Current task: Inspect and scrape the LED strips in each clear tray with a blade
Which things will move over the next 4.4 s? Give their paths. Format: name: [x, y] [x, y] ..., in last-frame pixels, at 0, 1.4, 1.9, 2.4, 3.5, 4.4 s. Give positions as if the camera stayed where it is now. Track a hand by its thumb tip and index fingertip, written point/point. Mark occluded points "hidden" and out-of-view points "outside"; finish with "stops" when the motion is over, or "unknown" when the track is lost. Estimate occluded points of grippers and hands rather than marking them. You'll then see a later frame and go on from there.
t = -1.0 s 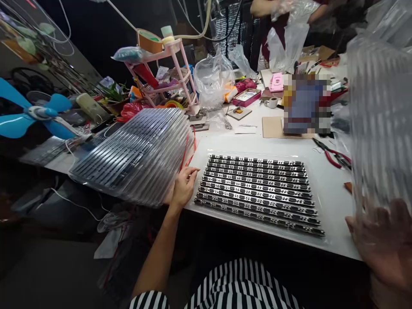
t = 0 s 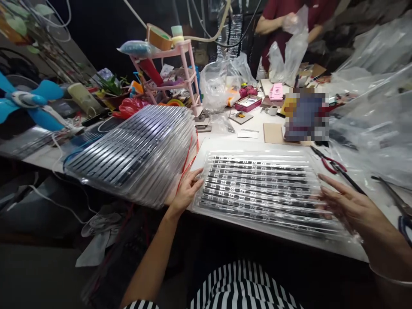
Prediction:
clear ribbed plastic tray: [264, 187] [266, 223] [284, 185] [258, 198] [261, 188] [261, 188]
clear ribbed plastic tray: [261, 193] [262, 227] [280, 176] [256, 191] [203, 103] [142, 135]
set of black LED strips: [261, 190] [264, 225] [284, 182] [258, 195] [261, 185] [261, 185]
left hand: [204, 179]/[204, 169] [197, 214]/[209, 201] [199, 169]/[199, 168] [212, 166]/[204, 174] [181, 166]/[172, 150] [206, 168]/[209, 160]
right hand: [319, 189]/[317, 176] [352, 247]/[328, 216] [374, 211]/[360, 200] [306, 185]/[318, 201] [335, 187]/[326, 166] [249, 177]/[249, 159]

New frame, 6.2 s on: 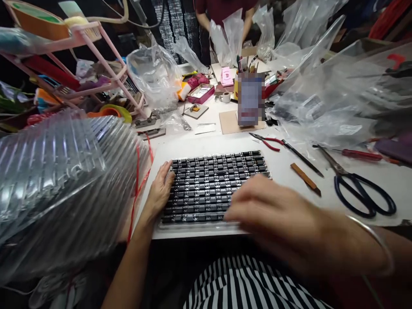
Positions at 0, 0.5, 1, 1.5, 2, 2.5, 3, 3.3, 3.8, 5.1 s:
left hand: [173, 172]/[171, 162] [172, 173]/[170, 162] [179, 175]/[179, 163] [183, 168]/[180, 156] [182, 171]/[179, 159] [178, 170]/[171, 156] [180, 171]/[173, 156] [182, 172]/[174, 157] [168, 173]/[163, 160] [217, 192]/[219, 177]

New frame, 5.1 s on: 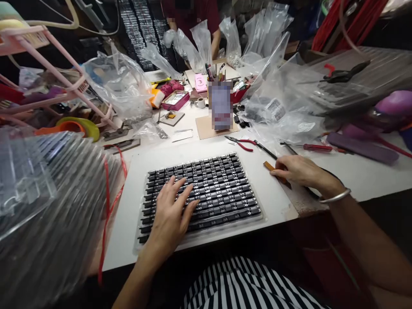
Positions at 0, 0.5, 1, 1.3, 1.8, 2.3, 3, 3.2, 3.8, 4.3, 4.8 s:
orange-handled scraper blade: [276, 173] [220, 156] [214, 162] [216, 164] [216, 164] [217, 165] [230, 159] [236, 153] [226, 171] [227, 160] [223, 162]
left hand: [195, 201]/[195, 186] [223, 197]/[215, 182] [224, 200]/[216, 184] [223, 199]/[217, 184] [223, 199]/[216, 184] [223, 198]/[215, 184] [222, 207]/[211, 182] [225, 219]/[213, 188] [242, 221]/[231, 196] [231, 207]/[218, 183] [213, 207]/[204, 185]
right hand: [269, 171]/[279, 174] [215, 154]/[213, 148] [210, 163]/[208, 144] [210, 164]/[209, 146] [211, 164]/[210, 147] [213, 164]/[211, 150] [227, 159]/[221, 143] [231, 155]/[226, 139] [222, 172]/[219, 162] [222, 159]/[222, 147] [217, 162]/[218, 147]

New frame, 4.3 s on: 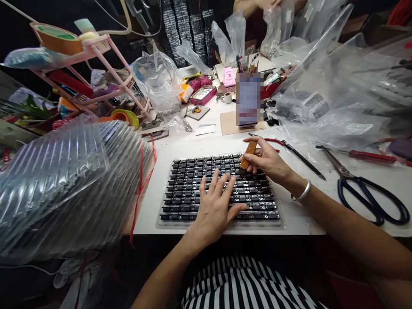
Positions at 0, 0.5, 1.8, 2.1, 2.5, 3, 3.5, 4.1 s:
orange-handled scraper blade: [248, 157] [242, 158] [238, 160] [246, 153] [255, 148] [275, 134] [271, 135] [266, 137]
left hand: [246, 204]/[236, 179] [228, 201]/[221, 179] [241, 198]/[233, 180] [240, 197]/[234, 181] [193, 188]/[189, 175] [174, 201]/[167, 180] [160, 198]/[160, 184] [158, 199]/[159, 185]
right hand: [243, 155]/[244, 143] [237, 158]/[239, 142] [235, 159]/[233, 146] [240, 152]/[244, 137] [248, 149]/[254, 130] [268, 137]/[280, 118] [263, 138]/[274, 118] [261, 144]/[261, 124]

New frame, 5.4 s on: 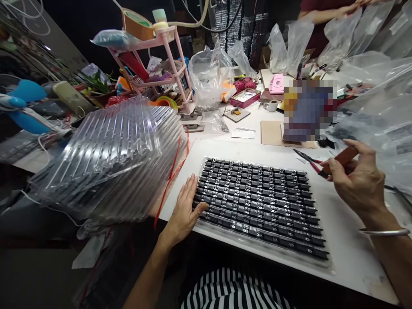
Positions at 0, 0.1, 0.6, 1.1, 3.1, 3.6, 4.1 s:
orange-handled scraper blade: [339, 160] [341, 160] [343, 157] [324, 164] [324, 166] [317, 154] [278, 143]
left hand: [207, 203]/[198, 177] [211, 207]/[200, 178] [246, 235]/[242, 196] [228, 225]/[224, 189] unknown
right hand: [327, 162]/[347, 139] [326, 162]/[346, 138] [335, 159]/[344, 138] [309, 169]/[314, 158] [316, 161]/[315, 151] [315, 152]/[326, 130] [277, 141]/[273, 128]

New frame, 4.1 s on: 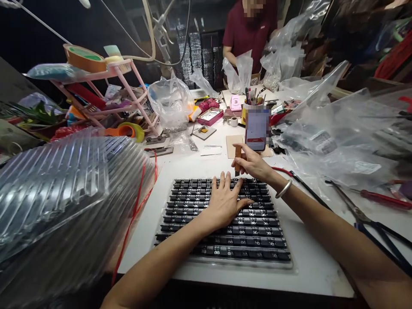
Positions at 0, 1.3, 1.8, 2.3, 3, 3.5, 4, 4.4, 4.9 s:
orange-handled scraper blade: [238, 160] [239, 164] [281, 155] [311, 230] [232, 222] [177, 205] stops
left hand: [254, 200]/[241, 179] [252, 199]/[241, 179] [199, 178]/[200, 160] [154, 247]/[153, 221] [177, 262]/[164, 226] [180, 261]/[175, 231] stops
right hand: [236, 160]/[232, 146] [237, 162]/[235, 153] [275, 158]/[279, 136] [302, 228]/[318, 207] [224, 221]/[235, 190] [168, 208]/[172, 187] [167, 208]/[172, 189] [169, 208]/[173, 190] [171, 208]/[174, 192]

